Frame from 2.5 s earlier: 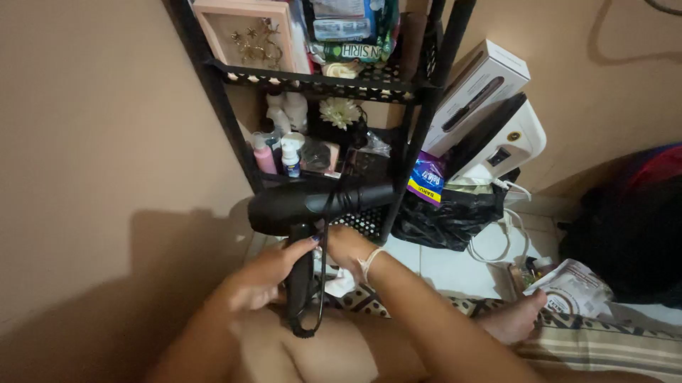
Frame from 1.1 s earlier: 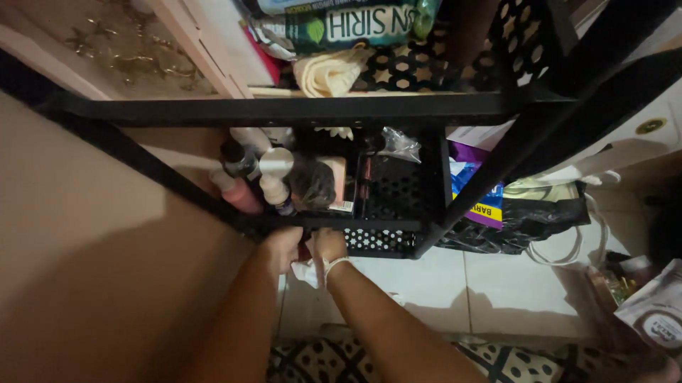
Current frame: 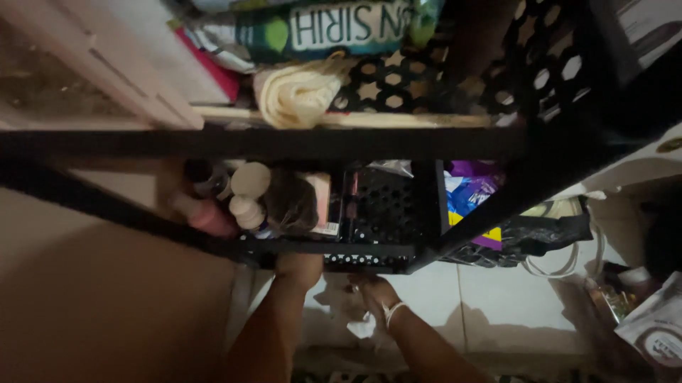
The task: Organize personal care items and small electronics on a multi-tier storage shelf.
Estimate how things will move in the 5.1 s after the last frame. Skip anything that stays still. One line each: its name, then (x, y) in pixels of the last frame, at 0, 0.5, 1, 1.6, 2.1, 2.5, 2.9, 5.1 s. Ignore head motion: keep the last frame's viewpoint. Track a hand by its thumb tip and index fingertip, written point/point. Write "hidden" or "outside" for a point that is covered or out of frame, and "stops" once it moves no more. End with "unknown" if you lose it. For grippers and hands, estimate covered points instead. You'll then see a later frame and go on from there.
white clothes iron with black soleplate: (634, 165) (634, 165) outside outside outside outside outside hidden
white hair straightening brush box: (634, 27) (634, 27) (634, 27) (634, 27) (634, 27) outside outside outside
white cleaning wipe: (362, 323) (586, 360) (604, 226) (679, 244) (674, 210) outside outside hidden
left hand: (317, 240)/(317, 240) (336, 251)/(331, 246) (379, 318)/(389, 294) (469, 317)/(465, 267) (550, 233)/(556, 173) (552, 171)/(595, 128) (577, 163)/(603, 118) (523, 207)/(518, 186)
right hand: (354, 278)/(347, 284) (516, 327)/(498, 317) (611, 177)/(609, 156) outside outside outside outside unknown

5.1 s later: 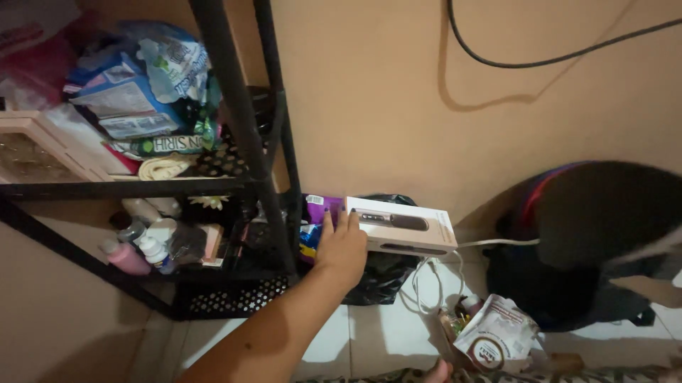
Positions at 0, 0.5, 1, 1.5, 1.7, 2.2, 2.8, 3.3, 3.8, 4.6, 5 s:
white clothes iron with black soleplate: hidden hidden (586, 222) (389, 202) (370, 200) (356, 201) stops
white hair straightening brush box: (400, 226) (411, 232) (393, 223) (288, 281) (291, 288) (253, 301) (231, 313) (219, 276) (260, 224) (252, 228) (244, 228)
white cleaning wipe: hidden hidden (571, 275) (415, 247) (401, 246) (398, 287) (325, 354) (295, 315) (276, 354) hidden hidden
left hand: (359, 246)/(357, 232) (381, 255)/(372, 211) (376, 266)/(342, 233) (253, 359)/(233, 321) (255, 366)/(226, 319) (197, 361)/(177, 289) (182, 343)/(174, 293) (170, 306)/(194, 309) (238, 245)/(254, 244) (245, 267)/(215, 239) (248, 275)/(219, 241)

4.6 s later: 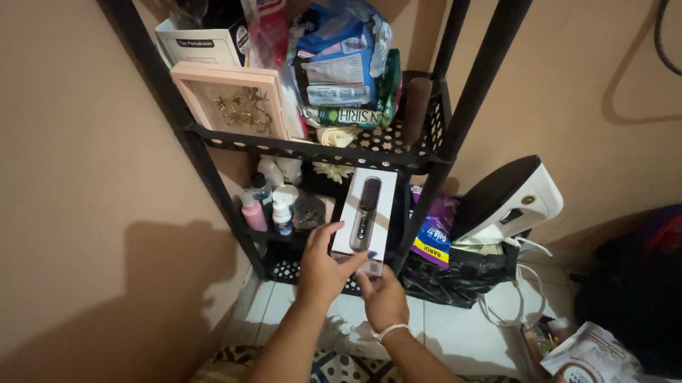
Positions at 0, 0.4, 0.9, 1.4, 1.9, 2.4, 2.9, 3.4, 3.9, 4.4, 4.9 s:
white clothes iron with black soleplate: (508, 204) (508, 204) (508, 204) (508, 204) (508, 204) (508, 204) (508, 204) (540, 195) (616, 229) (494, 267) (508, 265)
white hair straightening brush box: (364, 218) (364, 217) (365, 224) (363, 217) (365, 217) (381, 216) stops
white cleaning wipe: hidden hidden (386, 301) (366, 307) (363, 305) (373, 330) (535, 275) (519, 254) (572, 300) (482, 342) (490, 352)
left hand: (366, 253)/(341, 223) (369, 261)/(344, 225) (349, 274)/(335, 230) (344, 268)/(336, 230) (347, 269)/(336, 224) (323, 256)/(317, 258) (405, 315)/(399, 301) (438, 327)/(439, 318) (475, 346)/(430, 239) (438, 337)/(420, 292) (439, 323)/(412, 276)
right hand: (359, 274)/(365, 271) (369, 282)/(373, 289) (405, 293)/(397, 277) (373, 259)/(358, 266) (375, 253)/(358, 263) (374, 276)/(352, 283) (547, 236)/(579, 222) (530, 206)/(531, 196) (558, 225)/(540, 219) (486, 261)/(454, 262) (494, 261)/(469, 264)

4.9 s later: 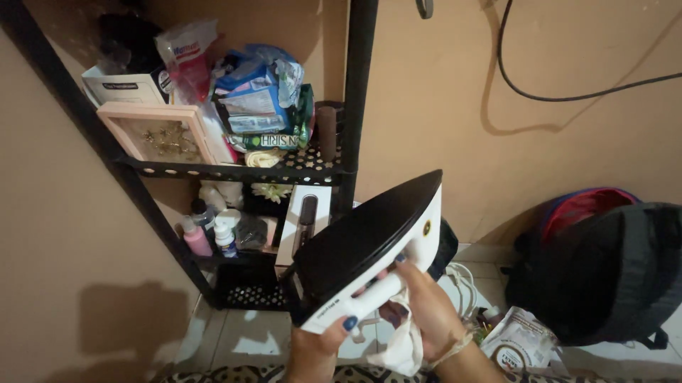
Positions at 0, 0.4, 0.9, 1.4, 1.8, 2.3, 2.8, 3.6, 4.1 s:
white clothes iron with black soleplate: (371, 259) (356, 277) (373, 298) (381, 295) (373, 301) (349, 281) (335, 274) (355, 293) (358, 300)
white cleaning wipe: (402, 344) (469, 284) (387, 280) (339, 311) (431, 256) (370, 231) (407, 231) (370, 262) (389, 246)
left hand: (360, 323)/(337, 284) (345, 330)/(308, 266) (369, 356)/(334, 282) (365, 359)/(342, 294) (359, 358)/(318, 281) (310, 303)/(318, 289) (276, 294)/(300, 287) (302, 291)/(329, 291) (299, 289)/(330, 298)
right hand: (402, 263)/(384, 268) (502, 255)/(498, 245) (402, 293)/(377, 267) (370, 303)/(342, 277) (440, 262)/(432, 249) (389, 262)/(378, 231) (397, 258)/(390, 239) (375, 317)/(356, 304) (389, 285)/(372, 269)

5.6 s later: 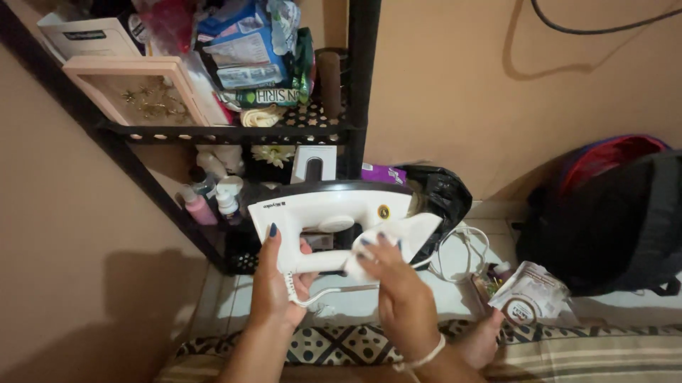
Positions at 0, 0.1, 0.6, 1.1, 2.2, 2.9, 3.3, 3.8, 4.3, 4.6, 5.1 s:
white clothes iron with black soleplate: (330, 226) (327, 223) (368, 231) (379, 227) (363, 257) (358, 271) (352, 271) (352, 280) (354, 283) (355, 266) (355, 260)
white cleaning wipe: (392, 240) (359, 289) (381, 256) (387, 248) (389, 218) (385, 258) (393, 277) (372, 253) (380, 253) (404, 266) (375, 315)
left hand: (272, 233)/(289, 233) (269, 232)/(287, 230) (295, 237)/(325, 240) (374, 289)/(372, 254) (355, 270)/(362, 270) (353, 274)/(356, 263) (342, 268)/(347, 267) (341, 274)/(348, 277) (348, 275)/(354, 266) (346, 269)/(352, 266) (336, 262)/(342, 266)
right hand: (387, 275)/(361, 255) (380, 314)/(345, 300) (427, 238)/(397, 229) (422, 235)/(402, 233) (372, 288)/(362, 258) (365, 292)/(357, 266) (396, 315)/(368, 280) (367, 295)/(349, 267) (357, 292)/(349, 279) (371, 305)/(353, 271) (357, 334)/(353, 309)

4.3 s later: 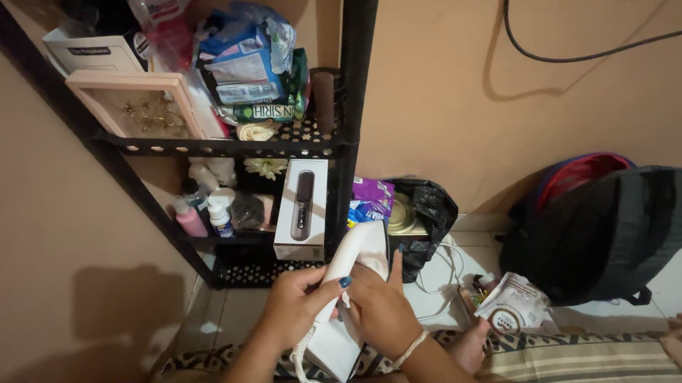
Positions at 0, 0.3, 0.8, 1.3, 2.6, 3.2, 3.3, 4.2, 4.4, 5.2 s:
white clothes iron with black soleplate: (347, 293) (348, 276) (349, 269) (347, 277) (338, 284) (336, 273) (336, 282) (346, 258) (346, 263) (362, 262)
white cleaning wipe: (373, 263) (396, 275) (368, 325) (388, 287) (367, 272) (357, 262) (361, 264) (350, 296) (366, 320) (392, 318)
left hand: (342, 284)/(348, 276) (339, 278)/(345, 276) (330, 271)/(336, 276) (327, 268)/(334, 279) (323, 262)/(328, 269) (326, 274)/(333, 266) (335, 281)/(340, 269) (336, 269)/(340, 253) (330, 261)/(337, 254) (332, 250)/(347, 248)
right hand: (350, 302)/(342, 289) (365, 314)/(346, 281) (351, 344)/(347, 319) (394, 331)/(354, 294) (387, 280)/(380, 255) (349, 299)/(336, 273) (343, 296)/(334, 277) (345, 330)/(336, 308) (391, 343)/(379, 328) (396, 366)/(386, 337)

